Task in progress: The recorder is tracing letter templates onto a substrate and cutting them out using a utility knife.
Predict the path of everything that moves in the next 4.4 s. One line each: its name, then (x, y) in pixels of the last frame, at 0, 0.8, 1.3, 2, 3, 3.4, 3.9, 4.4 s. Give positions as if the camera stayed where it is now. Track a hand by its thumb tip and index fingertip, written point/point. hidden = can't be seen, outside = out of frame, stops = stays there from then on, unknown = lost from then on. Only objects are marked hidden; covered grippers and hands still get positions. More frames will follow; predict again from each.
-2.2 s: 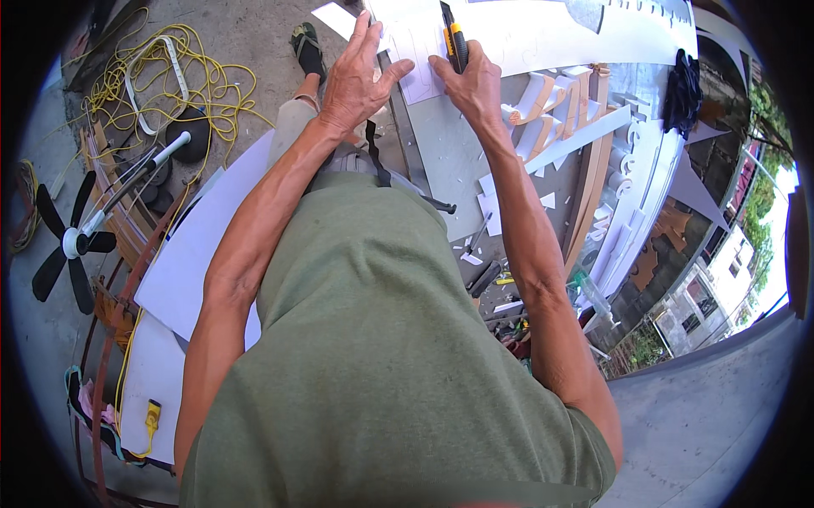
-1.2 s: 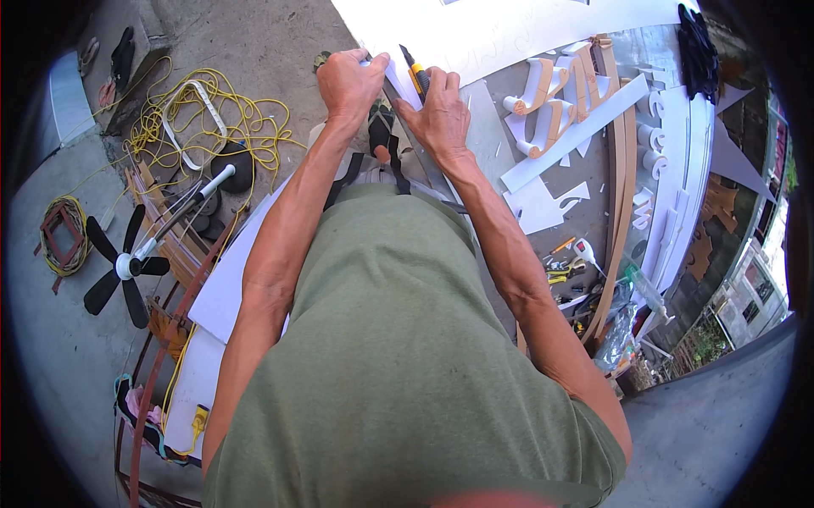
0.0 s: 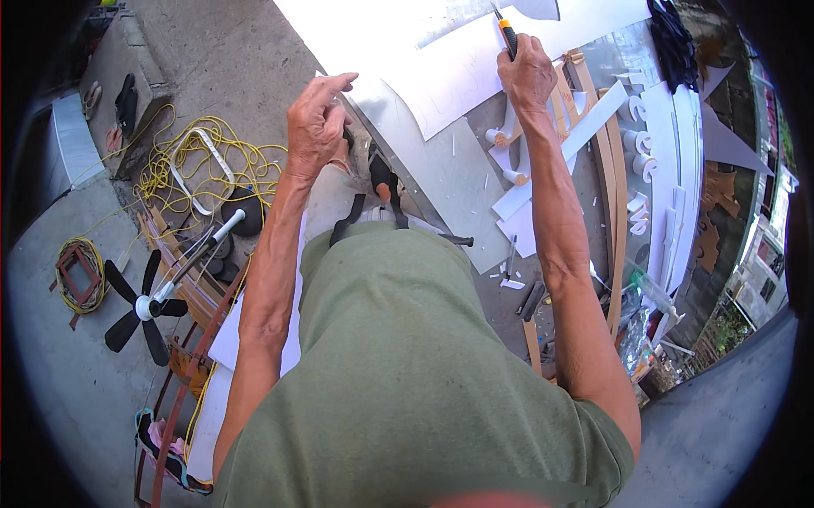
yellow and black utility knife: (507, 34) (551, 62) (540, 13) (493, 91) (407, 72) (405, 71) (411, 75) (414, 84)
long white foam board with traced letters: (496, 53) (516, 49) (514, 46) (508, 50) (465, 61) (462, 72) stops
small white foam offcut strip: (322, 77) (490, 222) stops
left hand: (334, 107)/(354, 77) (458, 214)/(498, 207) (473, 199)/(492, 185) (441, 136)/(422, 64) (387, 151)/(378, 86) (387, 147)/(377, 84) stops
right hand: (504, 51)/(514, 48) (546, 76)/(555, 76) (527, 22)/(541, 21) (485, 94)/(486, 99) (405, 87)/(424, 86) (410, 85)/(421, 85) (418, 91)/(428, 89) (420, 98)/(432, 100)

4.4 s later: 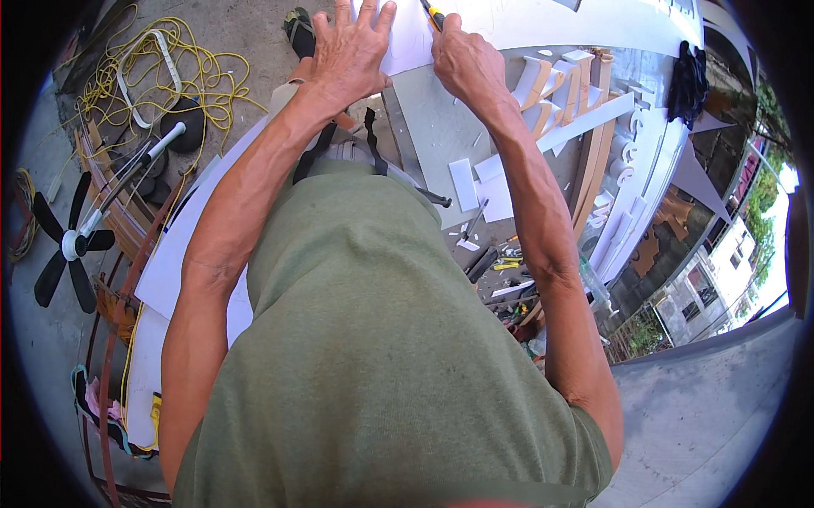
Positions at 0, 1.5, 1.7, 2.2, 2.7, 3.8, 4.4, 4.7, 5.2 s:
yellow and black utility knife: (436, 18) (438, 55) (436, 61) (434, 68) (433, 88) (458, 37) (437, 44) (425, 41) (426, 22)
long white foam board with traced letters: (524, 23) (524, 23) (524, 23) (524, 23) (524, 23) (535, 26) (505, 25) (503, 23) (507, 15)
left hand: (377, 73)/(388, 4) (372, 76)/(387, 8) (379, 75)/(392, 9) (380, 74)/(392, 9) (380, 73)/(391, 9) (368, 33)/(352, 29) (332, 60)/(333, 52) (330, 62)/(332, 59) (359, 41)/(351, 46)
right hand: (437, 34)/(448, 40) (435, 72)/(449, 78) (437, 85)/(446, 84) (435, 97)/(444, 95) (432, 116)/(441, 114) (450, 39)/(450, 44) (430, 39)/(429, 52) (418, 46)/(426, 53) (420, 36)/(435, 44)

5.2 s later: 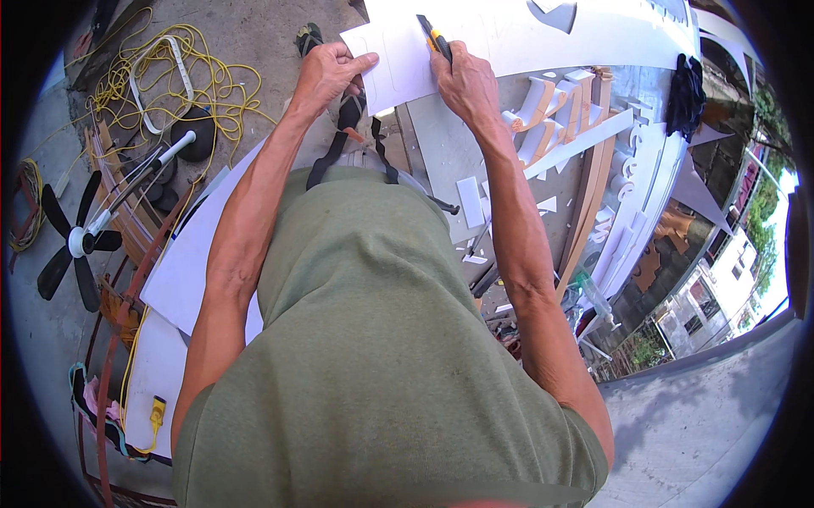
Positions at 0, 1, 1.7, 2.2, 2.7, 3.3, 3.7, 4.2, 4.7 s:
yellow and black utility knife: (439, 43) (430, 31) (438, 58) (439, 69) (437, 84) (434, 114) (432, 144) (466, 106) (461, 75)
long white foam board with traced letters: (515, 38) (515, 37) (519, 43) (519, 43) (519, 43) (519, 43) (528, 50) stops
white foam rectangle with traced letter: hidden hidden hidden hidden hidden (404, 58) (390, 71) (375, 79) (364, 56)
left hand: (375, 59)/(367, 64) (405, 91)/(395, 27) (402, 91)/(393, 27) (403, 92)/(392, 28) (404, 92)/(391, 28) (403, 91)/(390, 27) (363, 59)/(370, 27) (339, 53)/(349, 38) (325, 19)/(337, 7)
right hand: (433, 56)/(447, 65) (438, 49)/(447, 51) (445, 77)/(455, 79) (443, 89)/(452, 91) (437, 101)/(449, 105) (430, 131)/(442, 136) (428, 155)/(437, 162) (462, 106)/(455, 115) (442, 85)/(463, 89)

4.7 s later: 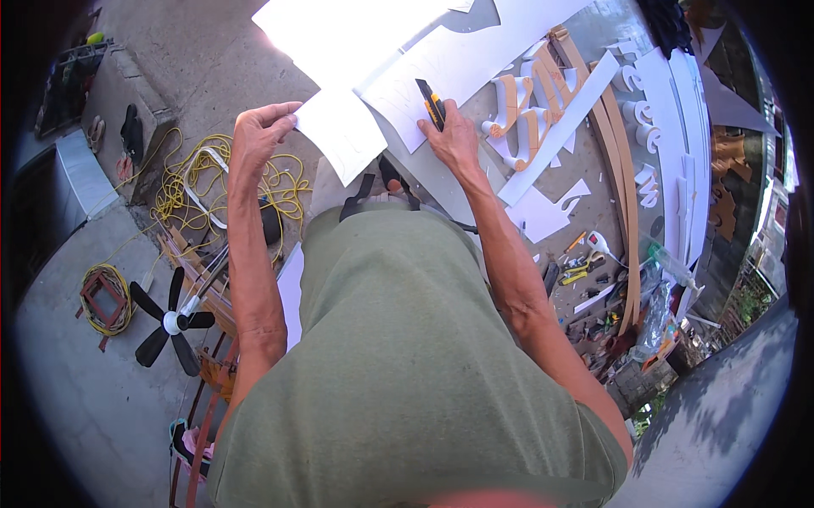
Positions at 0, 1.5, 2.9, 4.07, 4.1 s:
yellow and black utility knife: (434, 107) (465, 136) (404, 89) (400, 96) (400, 97)
long white foam board with traced letters: (477, 57) (484, 53) (458, 63) stops
left hand: (297, 119)/(303, 105) (421, 147)/(395, 75) (406, 162)/(374, 100) stops
right hand: (422, 123)/(443, 118) (455, 145)/(462, 141) (408, 102)/(423, 100) (409, 109)/(422, 110) (410, 110)/(422, 111)

